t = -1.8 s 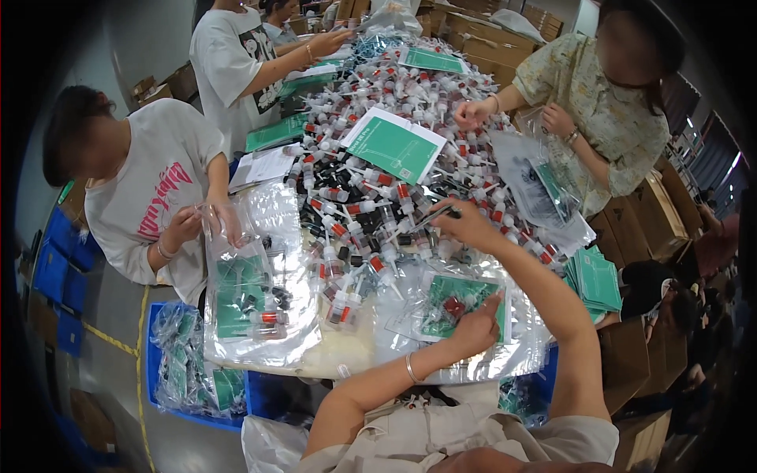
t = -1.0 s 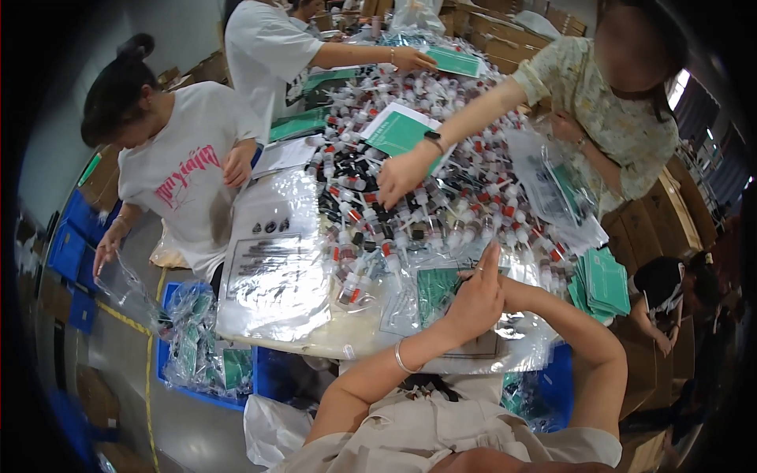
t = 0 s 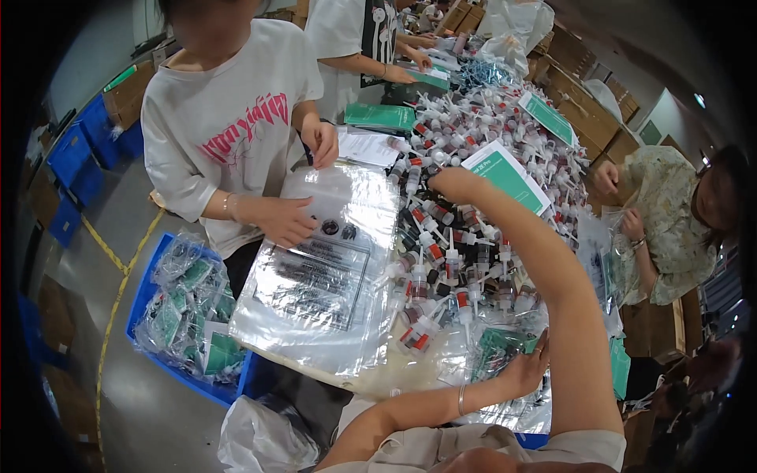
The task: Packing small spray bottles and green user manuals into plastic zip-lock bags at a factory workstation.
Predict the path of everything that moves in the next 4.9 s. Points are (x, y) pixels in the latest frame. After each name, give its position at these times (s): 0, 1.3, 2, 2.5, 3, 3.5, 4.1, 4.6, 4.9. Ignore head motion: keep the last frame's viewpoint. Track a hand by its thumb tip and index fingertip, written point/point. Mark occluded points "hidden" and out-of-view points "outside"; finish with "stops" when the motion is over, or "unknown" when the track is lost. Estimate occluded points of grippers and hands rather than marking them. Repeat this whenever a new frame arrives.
clear zip-lock bag with green manual and bottles: (503, 352) (488, 346) (520, 338) (586, 349) (628, 393) (606, 409) (586, 466) (538, 471) outside
left hand: (541, 378)/(552, 359) (529, 356)/(542, 324) (547, 330)/(562, 292) (656, 319)/(668, 286) (686, 370)/(699, 352) (660, 396)/(673, 385) (627, 452)/(633, 458) (573, 458)/(590, 459) (551, 417)/(560, 413)
right hand: (442, 191)/(437, 190) (510, 266)/(507, 257) (550, 369)/(549, 361) (612, 361)/(610, 347) (643, 414)/(651, 398) (614, 430)/(618, 424) outside outside outside

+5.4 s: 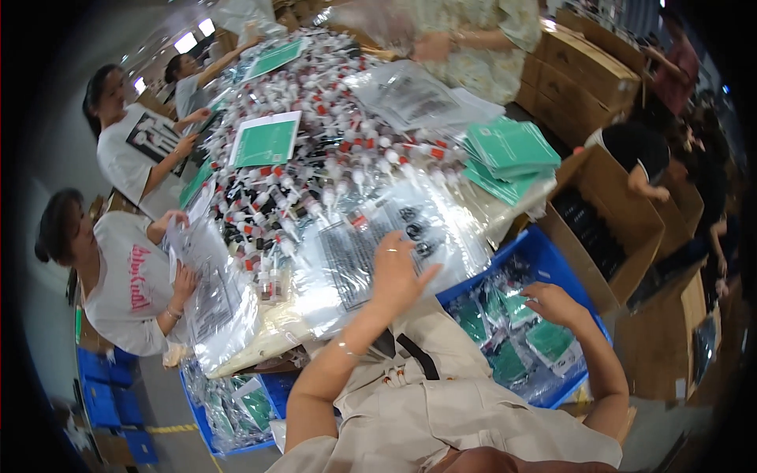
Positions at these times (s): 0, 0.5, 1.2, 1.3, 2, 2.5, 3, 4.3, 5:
clear zip-lock bag with printed warning: (373, 251) (373, 251) (366, 249) (364, 248) (375, 254) (389, 246) (379, 260) (373, 242) (386, 245)
green user manual with white sheet: (265, 141) (265, 141) (265, 141) (265, 141) (265, 141) (265, 141) (267, 144) (443, 174) (380, 239)
left hand: (435, 264)/(412, 246) (430, 249)/(417, 242) (420, 245)/(410, 239) (426, 235)/(411, 227) (394, 233)/(391, 236) (372, 236)/(377, 214) (384, 240)/(382, 210) (412, 239)/(404, 193) (435, 228)/(424, 181)
right hand: (528, 306)/(524, 296) (469, 237)/(465, 231) (435, 222)/(439, 233) (425, 226)/(431, 237) (415, 230)/(424, 245) (461, 224)/(475, 228) (293, 141)/(311, 138) (495, 143)/(498, 151) (438, 223)/(435, 228)

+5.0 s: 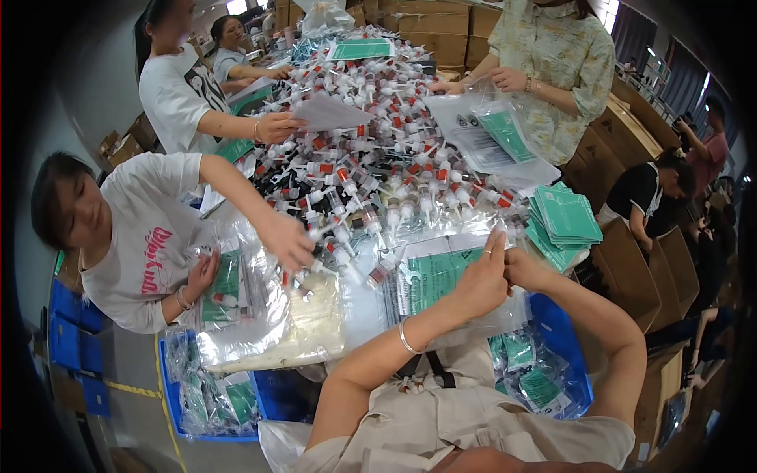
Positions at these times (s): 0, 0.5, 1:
clear zip-lock bag with printed warning: (450, 284) (433, 292) (437, 290)
green user manual with white sheet: (447, 278) (407, 288) (412, 283)
left hand: (494, 278)/(496, 232) (475, 281)/(473, 248) (478, 286)/(475, 250)
right hand: (492, 272)/(487, 275) (412, 265)/(399, 254) (403, 221)/(398, 217)

